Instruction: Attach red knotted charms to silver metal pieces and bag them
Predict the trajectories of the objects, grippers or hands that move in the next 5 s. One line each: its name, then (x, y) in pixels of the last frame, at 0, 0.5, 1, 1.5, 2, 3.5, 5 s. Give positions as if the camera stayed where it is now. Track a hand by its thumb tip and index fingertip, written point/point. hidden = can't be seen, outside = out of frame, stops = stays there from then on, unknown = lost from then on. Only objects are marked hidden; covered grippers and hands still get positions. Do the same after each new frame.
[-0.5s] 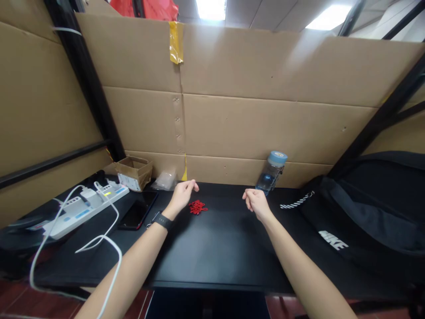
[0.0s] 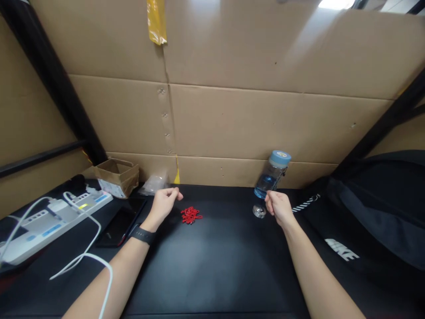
left hand: (179, 189)/(181, 199) (179, 192)/(184, 190) (184, 193)/(187, 192) (182, 191)/(182, 201) (183, 193)/(185, 200) unknown
right hand: (267, 189)/(265, 199) (258, 195)/(256, 195) (258, 195)/(254, 193) (253, 194)/(247, 196) (235, 205)/(233, 215) (225, 217)/(224, 205) (261, 216)/(256, 204)

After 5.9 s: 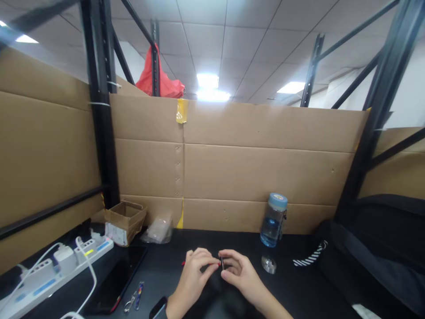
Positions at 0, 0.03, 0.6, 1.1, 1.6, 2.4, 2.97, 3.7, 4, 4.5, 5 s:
round silver metal piece: (221, 264) (220, 264) (220, 264) (218, 260) (217, 264) (218, 267) (218, 268) (213, 267) (212, 274) (206, 264) (222, 273)
red knotted charm: (218, 264) (218, 263) (213, 264) (212, 261) (212, 264) (215, 266) (214, 266) (219, 268) (220, 272) (212, 260) (219, 273)
left hand: (218, 265)/(220, 266) (218, 264)/(220, 266) (216, 266)/(218, 267) (216, 265)/(218, 268) (215, 264)/(216, 267) (215, 267)/(216, 271) (217, 267)/(217, 271) (213, 278)/(220, 265) (217, 276)/(219, 277) (210, 261)/(213, 259) (222, 270)/(223, 268)
right hand: (221, 275)/(220, 254) (220, 275)/(219, 254) (220, 272)/(217, 255) (219, 271)/(217, 252) (216, 281)/(220, 253) (216, 280)/(222, 272) (221, 267)/(219, 279) (223, 266)/(225, 276) (223, 271)/(223, 278) (225, 266)/(224, 269) (244, 262)/(239, 253)

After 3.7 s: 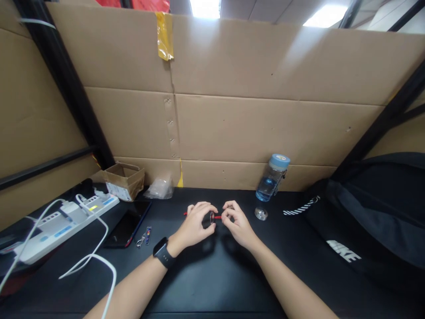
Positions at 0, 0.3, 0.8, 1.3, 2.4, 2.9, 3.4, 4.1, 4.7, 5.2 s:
round silver metal piece: (212, 217) (211, 222) (206, 215) (221, 221) (222, 227) stops
round silver metal piece: (261, 213) (261, 213) (261, 213) hidden (260, 209) (236, 206) (218, 212) stops
red knotted charm: (218, 217) (218, 220) (211, 212) (217, 220) (223, 227) stops
red knotted charm: hidden hidden hidden hidden hidden (198, 203) (215, 211) (215, 217) stops
left hand: (212, 224)/(218, 215) (216, 223)/(217, 224) (209, 212)/(212, 211) (220, 219)/(222, 217) (189, 211)/(189, 212) (195, 203)/(196, 203) (211, 211)/(215, 209) (215, 217)/(216, 217) stops
right hand: (222, 216)/(223, 223) (221, 219)/(221, 224) (223, 216)/(222, 218) (241, 213)/(236, 206) (260, 215)/(254, 203) (233, 213)/(232, 198) (219, 223)/(218, 205) (217, 226)/(216, 208) stops

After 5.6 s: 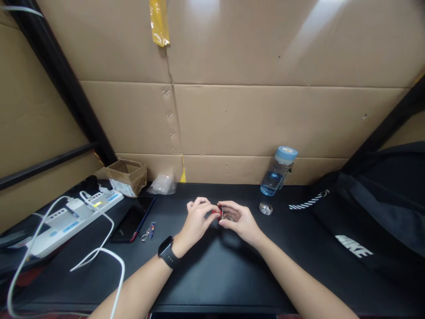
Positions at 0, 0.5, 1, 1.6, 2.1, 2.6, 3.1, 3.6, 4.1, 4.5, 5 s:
round silver metal piece: (220, 212) (220, 212) (223, 215) (225, 213) (224, 214) (239, 216) (237, 216) (236, 216) (236, 215) (236, 216) (240, 218)
red knotted charm: (217, 214) (215, 212) (217, 214) (227, 211) (230, 211) hidden hidden hidden hidden hidden hidden
small clear plastic bag: hidden hidden hidden hidden hidden (166, 181) (163, 183) (149, 183) (162, 177) (229, 201) (229, 199)
left hand: (219, 213)/(219, 215) (217, 211)/(219, 214) (220, 215)/(221, 216) (223, 218)/(226, 210) (221, 213)/(224, 208) (168, 187)/(168, 181) (164, 181)/(162, 176) (152, 181)/(147, 178) (168, 181)/(165, 179) (222, 211)/(225, 212) (229, 223)/(232, 224)
right hand: (220, 225)/(219, 204) (219, 223)/(223, 210) (223, 214)/(222, 218) (229, 211)/(229, 214) (234, 210)/(234, 212) (242, 212)/(244, 214) (242, 213)/(242, 216) (241, 214)/(241, 216) (241, 214)/(241, 216) (238, 215)/(239, 216) (243, 215)/(243, 217)

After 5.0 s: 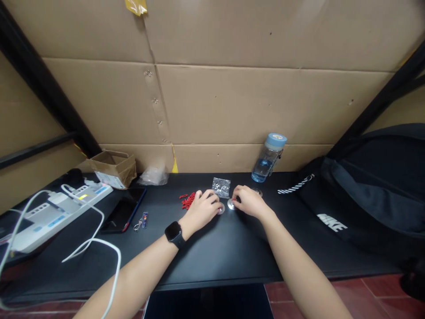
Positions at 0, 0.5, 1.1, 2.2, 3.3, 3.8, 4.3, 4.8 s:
round silver metal piece: (220, 208) (215, 200) (214, 203) (214, 206) (235, 195) (232, 199) (227, 200) (222, 198)
round silver metal piece: (231, 204) (223, 197) (216, 202) (215, 206) (236, 194) (233, 198) (228, 199) (222, 197)
red knotted charm: (220, 209) (211, 201) (211, 202) (210, 207) hidden hidden hidden hidden
red knotted charm: hidden (228, 193) (220, 201) (218, 206) (238, 194) (235, 198) (229, 198) (224, 196)
small clear plastic bag: (221, 187) (221, 187) (221, 187) (221, 187) (219, 194) stops
left hand: (221, 208)/(224, 209) (211, 198)/(212, 200) (211, 201)/(211, 202) (211, 205)/(209, 206) (222, 217)/(226, 207) stops
right hand: (234, 201)/(234, 203) (228, 194)/(227, 196) (220, 202)/(219, 203) (214, 213)/(211, 200) (235, 201)/(231, 195) (232, 205)/(229, 199) (231, 204)/(226, 201) (224, 200)/(225, 198)

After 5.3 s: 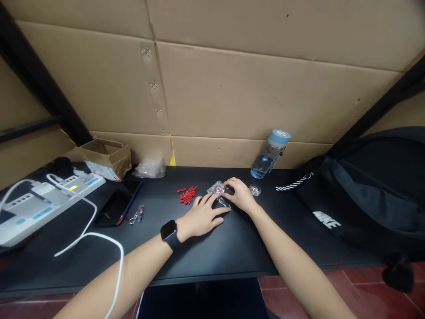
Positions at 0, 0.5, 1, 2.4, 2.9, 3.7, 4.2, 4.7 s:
round silver metal piece: (219, 190) (218, 192) (218, 191) (205, 178) (183, 175) (182, 169) stops
round silver metal piece: (220, 189) (219, 191) (218, 190) (205, 177) (184, 174) (183, 168) stops
red knotted charm: (221, 190) (220, 190) (219, 189) (207, 177) (185, 175) (184, 169) stops
small clear plastic bag: (218, 193) (219, 196) (217, 191) (204, 178) (182, 175) (182, 169) stops
small clear plastic bag: hidden hidden hidden hidden hidden (152, 166) (153, 167) (139, 157)
left hand: (222, 219)/(230, 209) (212, 200)/(219, 191) (211, 191)/(211, 191) (198, 178)/(197, 179) (178, 176)/(182, 174) (148, 168)/(146, 158) (151, 171)/(150, 161) (133, 162)/(128, 158)
right hand: (222, 193)/(223, 187) (230, 197)/(224, 192) (225, 190)/(224, 197) (222, 191)/(223, 178) (223, 193)/(221, 183) (223, 196)/(219, 189) stops

